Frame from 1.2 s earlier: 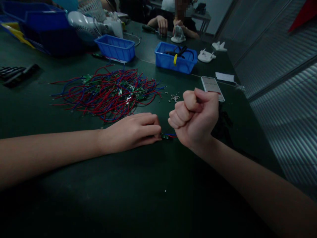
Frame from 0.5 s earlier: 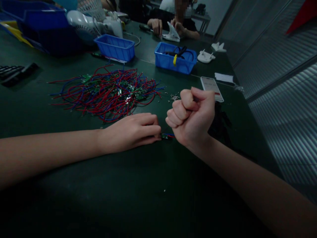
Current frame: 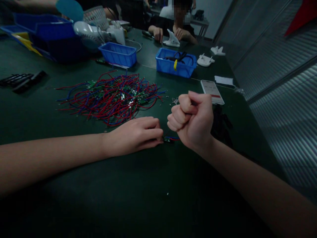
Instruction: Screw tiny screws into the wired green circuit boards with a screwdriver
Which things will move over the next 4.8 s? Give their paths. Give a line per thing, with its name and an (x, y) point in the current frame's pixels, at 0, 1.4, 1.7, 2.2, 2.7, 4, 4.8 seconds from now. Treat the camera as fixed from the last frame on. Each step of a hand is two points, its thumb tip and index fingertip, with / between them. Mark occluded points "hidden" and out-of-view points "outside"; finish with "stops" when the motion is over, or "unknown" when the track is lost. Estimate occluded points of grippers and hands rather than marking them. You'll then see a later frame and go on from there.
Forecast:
small screwdriver with translucent purple handle: hidden hidden (174, 129) (187, 111) (185, 112) hidden (179, 116)
green circuit board with red and blue wires: (167, 139) hidden hidden (167, 140) (165, 136) (164, 133) (164, 133)
left hand: (159, 142)/(158, 142) (157, 142)/(160, 142) (157, 143)/(161, 140) (156, 143)/(159, 143) (156, 140)/(158, 139) (159, 137)/(159, 130) (159, 136)/(159, 130)
right hand: (197, 78)/(195, 113) (167, 128)/(159, 124) (163, 118)/(180, 127) (184, 94)/(186, 109) (189, 102)/(190, 125) (190, 95)/(185, 118) (181, 105)/(179, 107)

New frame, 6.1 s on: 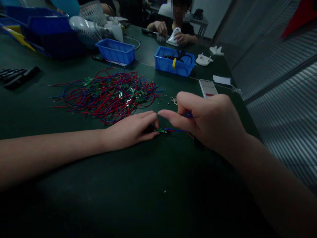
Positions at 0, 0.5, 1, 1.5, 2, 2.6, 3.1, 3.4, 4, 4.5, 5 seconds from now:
small screwdriver with translucent purple handle: (185, 116) (178, 112) (181, 111) (181, 113) (179, 114) (183, 116) (181, 119) (176, 115) (175, 117) (176, 120) (171, 122)
right hand: (164, 111)/(185, 118) (177, 101)/(176, 101) (185, 98)/(179, 104) (182, 99)/(184, 106) (179, 100)/(188, 109) (168, 113)/(181, 115) (167, 117)/(171, 113) (178, 104)/(176, 100) (174, 108)/(175, 103) (164, 119)/(176, 111) (169, 116)/(167, 104)

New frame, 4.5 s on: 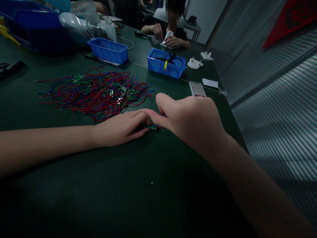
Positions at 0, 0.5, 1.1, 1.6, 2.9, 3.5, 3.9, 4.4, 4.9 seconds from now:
right hand: (149, 114)/(162, 108) (154, 111)/(154, 102) (163, 112)/(159, 102) (161, 106)/(159, 99) (159, 108)/(158, 99) (156, 107)/(165, 107) (158, 108)/(159, 102) (162, 109)/(156, 98) (150, 108)/(159, 102)

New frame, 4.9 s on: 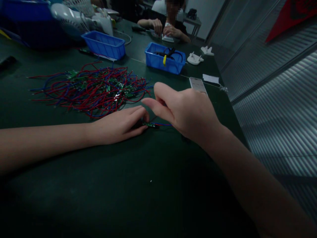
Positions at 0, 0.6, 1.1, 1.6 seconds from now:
right hand: (148, 103)/(158, 97) (151, 104)/(158, 99) (159, 100)/(158, 95) (162, 104)/(158, 98)

